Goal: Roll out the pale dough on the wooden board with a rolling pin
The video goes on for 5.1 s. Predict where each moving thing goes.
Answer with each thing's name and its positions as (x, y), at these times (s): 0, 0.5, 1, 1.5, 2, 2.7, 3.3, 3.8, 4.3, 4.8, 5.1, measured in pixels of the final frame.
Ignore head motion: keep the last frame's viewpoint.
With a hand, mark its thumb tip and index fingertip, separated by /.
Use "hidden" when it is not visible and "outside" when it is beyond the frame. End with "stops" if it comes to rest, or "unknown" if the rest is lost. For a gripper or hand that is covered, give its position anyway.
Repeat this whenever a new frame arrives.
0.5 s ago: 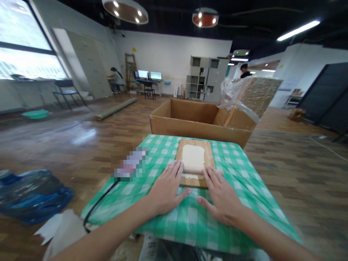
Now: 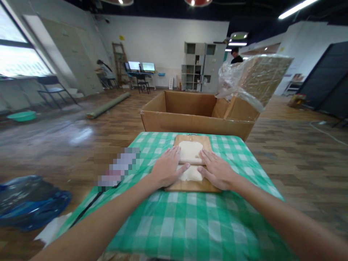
wooden rolling pin: (190, 161) (191, 155) (191, 169) (193, 178) (191, 165) (193, 177) (193, 168) (192, 178) stops
left hand: (188, 166)/(183, 151) (188, 151)/(185, 142) (188, 189)/(182, 162) (182, 215)/(181, 176) (187, 178)/(182, 157) (184, 207)/(182, 174) (189, 181)/(184, 159) (189, 198)/(184, 170) (190, 196)/(185, 165) (189, 200)/(185, 168) (192, 194)/(189, 166)
right hand: (198, 168)/(199, 153) (196, 152)/(198, 145) (198, 194)/(202, 165) (200, 222)/(204, 179) (196, 180)/(201, 159) (200, 216)/(204, 178) (197, 182)/(202, 160) (201, 213)/(204, 176) (194, 193)/(196, 165) (194, 201)/(196, 170) (193, 187)/(194, 166)

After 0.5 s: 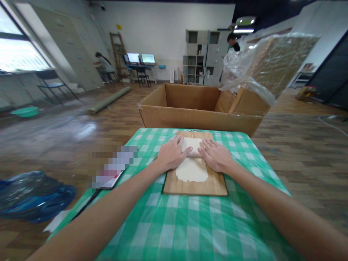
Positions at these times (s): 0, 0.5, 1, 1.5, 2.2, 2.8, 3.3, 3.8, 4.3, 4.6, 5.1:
wooden rolling pin: (194, 154) (193, 171) (195, 182) (193, 166) (195, 181) (195, 170) (194, 181) (193, 178) (192, 181) (194, 179) (193, 185)
left hand: (190, 149)/(186, 139) (190, 194)/(183, 162) (183, 223)/(182, 180) (189, 180)/(183, 157) (186, 215)/(183, 177) (191, 184)/(185, 158) (191, 203)/(185, 172) (192, 201)/(187, 166) (191, 206)/(187, 169) (194, 199)/(191, 167) (194, 225)/(192, 178)
right hand: (199, 151)/(201, 143) (201, 201)/(206, 166) (203, 233)/(208, 184) (199, 183)/(205, 159) (204, 227)/(208, 182) (200, 186)/(205, 161) (205, 223)/(208, 179) (197, 199)/(199, 166) (197, 208)/(198, 171) (196, 193)/(197, 167) (197, 220)/(198, 178)

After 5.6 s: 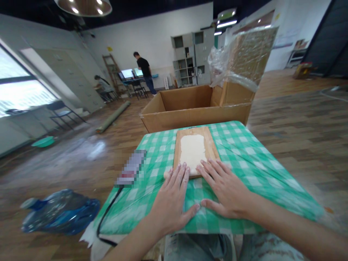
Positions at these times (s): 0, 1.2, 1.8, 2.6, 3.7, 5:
wooden rolling pin: (195, 171) (197, 121) (198, 121) (198, 101) (196, 122) (191, 141)
sheet of pale dough: (193, 152) (192, 155) (191, 155) (187, 132) (192, 153) (197, 158)
left hand: (199, 206)/(191, 170) (184, 139)/(182, 137) (186, 140)/(182, 137) (183, 115)/(179, 118) (188, 148)/(185, 138) (182, 142)/(179, 135)
right hand: (201, 204)/(198, 169) (199, 133)/(201, 134) (199, 132)/(200, 133) (196, 118)/(200, 118) (199, 133)/(200, 135) (198, 138)/(204, 139)

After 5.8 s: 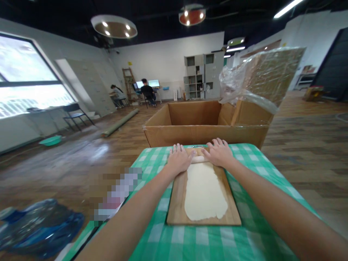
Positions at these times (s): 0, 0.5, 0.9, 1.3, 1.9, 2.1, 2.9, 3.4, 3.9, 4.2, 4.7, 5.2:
wooden rolling pin: (198, 159) (198, 158) (201, 166) (202, 164) (198, 157) (199, 160) (205, 173) (195, 166) (191, 159) (191, 158) (194, 167) (196, 168)
left hand: (194, 152)/(183, 146) (194, 152)/(187, 143) (200, 169)/(188, 158) (197, 161)/(193, 156) (191, 152)/(192, 146) unknown
right hand: (203, 150)/(209, 147) (203, 150)/(208, 148) (209, 165)/(211, 155) (207, 161)/(209, 156) (201, 149)/(205, 143) (203, 152)/(206, 146) (218, 162)/(221, 164) (202, 156)/(205, 155) (191, 149)/(196, 142) (190, 149)/(194, 143) (196, 165)/(202, 152) (197, 170)/(205, 156)

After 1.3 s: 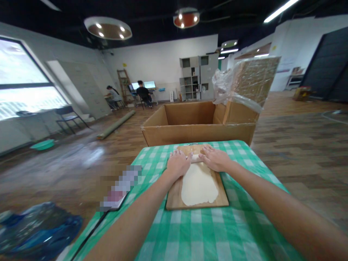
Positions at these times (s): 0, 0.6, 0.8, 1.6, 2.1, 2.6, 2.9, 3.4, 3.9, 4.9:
wooden rolling pin: (196, 159) (193, 154) (193, 156) (198, 166) (190, 161) (186, 155) (186, 155) (189, 161) (191, 162) (188, 156)
left hand: (191, 156)/(188, 153) (187, 149)/(188, 144) unknown
right hand: (200, 156)/(202, 152) (195, 146)/(199, 141) (197, 148)/(200, 143) (209, 156)/(213, 158) (196, 152)/(198, 151) (186, 146)/(190, 140) (185, 146)/(189, 141) (191, 159)/(196, 148) (191, 163)/(198, 152) unknown

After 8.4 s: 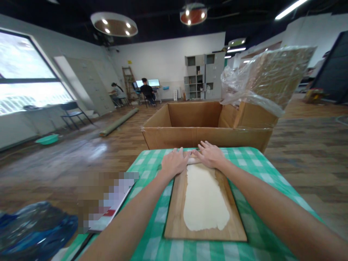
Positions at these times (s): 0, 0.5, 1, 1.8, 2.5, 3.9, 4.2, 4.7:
wooden rolling pin: (192, 160) (195, 171) (196, 181) (196, 159) (198, 175) (196, 161) (197, 167) (197, 182)
left hand: (191, 152)/(184, 151) (193, 173)/(183, 160) (192, 187)/(185, 172) (197, 150)/(189, 145) (195, 174)/(188, 165) unknown
right hand: (193, 152)/(198, 146) (198, 173)/(203, 156) (202, 216)/(207, 176) (200, 155)/(201, 151) (201, 186)/(210, 163) (198, 156)/(203, 148) (200, 169)/(207, 153) (205, 215)/(210, 176)

